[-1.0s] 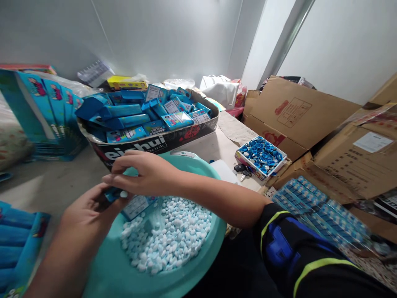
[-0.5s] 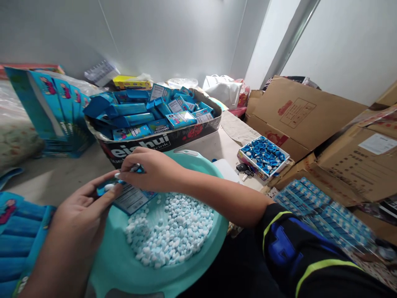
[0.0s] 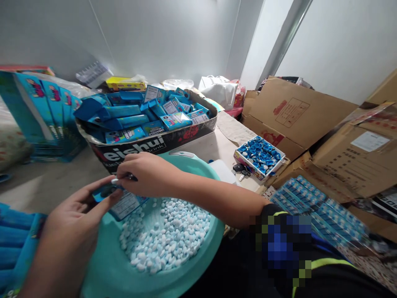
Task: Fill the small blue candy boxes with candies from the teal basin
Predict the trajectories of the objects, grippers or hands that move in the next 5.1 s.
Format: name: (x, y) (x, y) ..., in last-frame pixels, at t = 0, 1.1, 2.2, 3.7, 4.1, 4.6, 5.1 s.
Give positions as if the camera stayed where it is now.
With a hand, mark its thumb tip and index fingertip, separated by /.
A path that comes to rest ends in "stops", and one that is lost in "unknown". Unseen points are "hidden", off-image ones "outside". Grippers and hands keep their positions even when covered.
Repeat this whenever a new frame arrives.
small blue candy box: hidden (125, 199) (150, 181) (237, 170) stops
small blue candy box: (127, 204) (127, 204) (127, 204) (154, 174) (138, 183) (131, 196) (134, 196)
right hand: (115, 181)/(122, 186) (121, 196)/(119, 200) (161, 189)/(143, 163) (194, 231)/(189, 181) (177, 199)/(177, 183) (172, 268)/(166, 250) (154, 249)/(166, 219)

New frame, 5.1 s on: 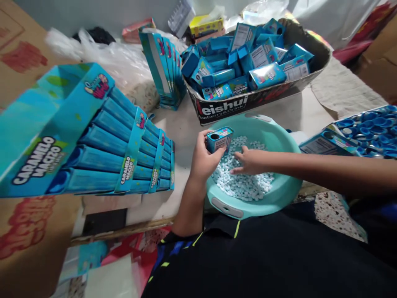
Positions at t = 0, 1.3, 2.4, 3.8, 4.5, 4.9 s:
small blue candy box: (219, 140) (221, 143) (235, 159) (239, 166) (242, 166) (247, 163)
left hand: (224, 146)/(213, 133) (222, 152)/(212, 140) (245, 165)/(255, 155) (261, 199)/(258, 194) (249, 213)/(252, 198) (248, 204)/(262, 192)
right hand: (231, 178)/(236, 162) (254, 186)/(223, 178) (251, 158)/(241, 152) (257, 175)/(247, 172) (259, 183)/(264, 187) (258, 181)/(254, 177)

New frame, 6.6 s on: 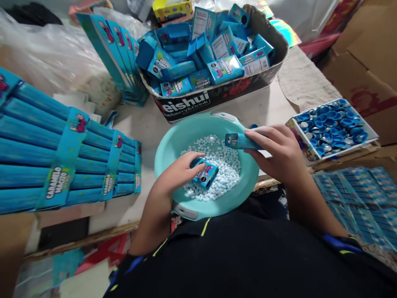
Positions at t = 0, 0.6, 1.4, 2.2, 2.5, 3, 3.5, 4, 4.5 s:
small blue candy box: (245, 142) (244, 144) (245, 139) (281, 130) (272, 133) stops
small blue candy box: (204, 173) (205, 173) (205, 174) (205, 170) (205, 169) (206, 164) (204, 163) (204, 165) (203, 168)
left hand: (208, 163)/(208, 156) (209, 175)/(209, 162) (208, 176)/(209, 164) (211, 172)/(207, 159) (213, 178)/(206, 159) (215, 168)/(202, 155) (214, 164)/(202, 155) (214, 167)/(204, 157) (213, 169)/(204, 159)
right hand: (250, 149)/(240, 134) (248, 153)/(233, 143) (246, 148)/(239, 132) (276, 137)/(286, 128) (280, 145)/(299, 132) (310, 150)/(330, 142) (311, 148)/(316, 141) (306, 148)/(310, 144) (306, 148)/(310, 144)

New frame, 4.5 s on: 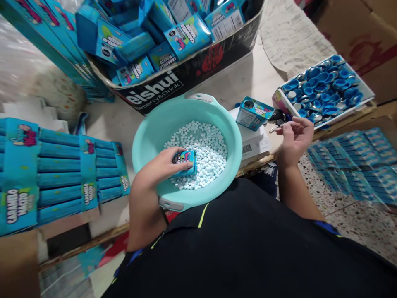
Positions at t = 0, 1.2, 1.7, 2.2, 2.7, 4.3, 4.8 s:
small blue candy box: (254, 113) (261, 105) (225, 103) (234, 115) (256, 113) (253, 110) (257, 115)
left hand: (193, 163)/(186, 152) (190, 166)/(187, 154) (190, 168)/(188, 156) (190, 167)/(187, 154) (191, 163)/(186, 154) (217, 122)/(215, 125) (267, 130)/(268, 105)
right hand: (288, 125)/(294, 119) (272, 101)/(267, 102) (218, 130)/(216, 128) (237, 127)/(242, 109) (268, 108)/(255, 118) (289, 123)/(292, 117) (284, 125)/(282, 122)

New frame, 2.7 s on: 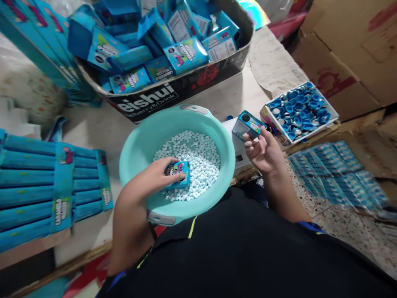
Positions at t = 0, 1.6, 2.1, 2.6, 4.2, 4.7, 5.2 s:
left hand: (186, 174)/(180, 164) (213, 134)/(210, 137) (259, 142)/(259, 120) unknown
right hand: (259, 124)/(247, 131) (276, 136)/(278, 131) (273, 138)/(271, 135) unknown

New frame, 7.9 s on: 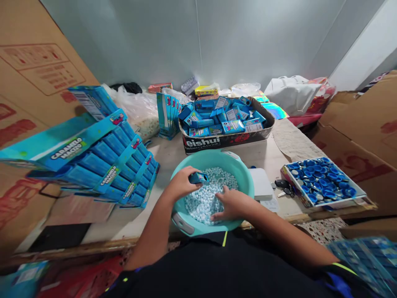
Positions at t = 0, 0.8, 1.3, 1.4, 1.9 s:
small blue candy box: (198, 178) (202, 170) (201, 172) (201, 173) (199, 169)
left hand: (200, 184)/(202, 175) (204, 177)/(204, 162) (202, 179)/(205, 167) (202, 180)/(204, 168) (199, 176)/(200, 160)
right hand: (210, 219)/(216, 195) (220, 224)/(207, 200) (212, 222)/(192, 205) (209, 219)/(192, 207) (208, 214)/(201, 208)

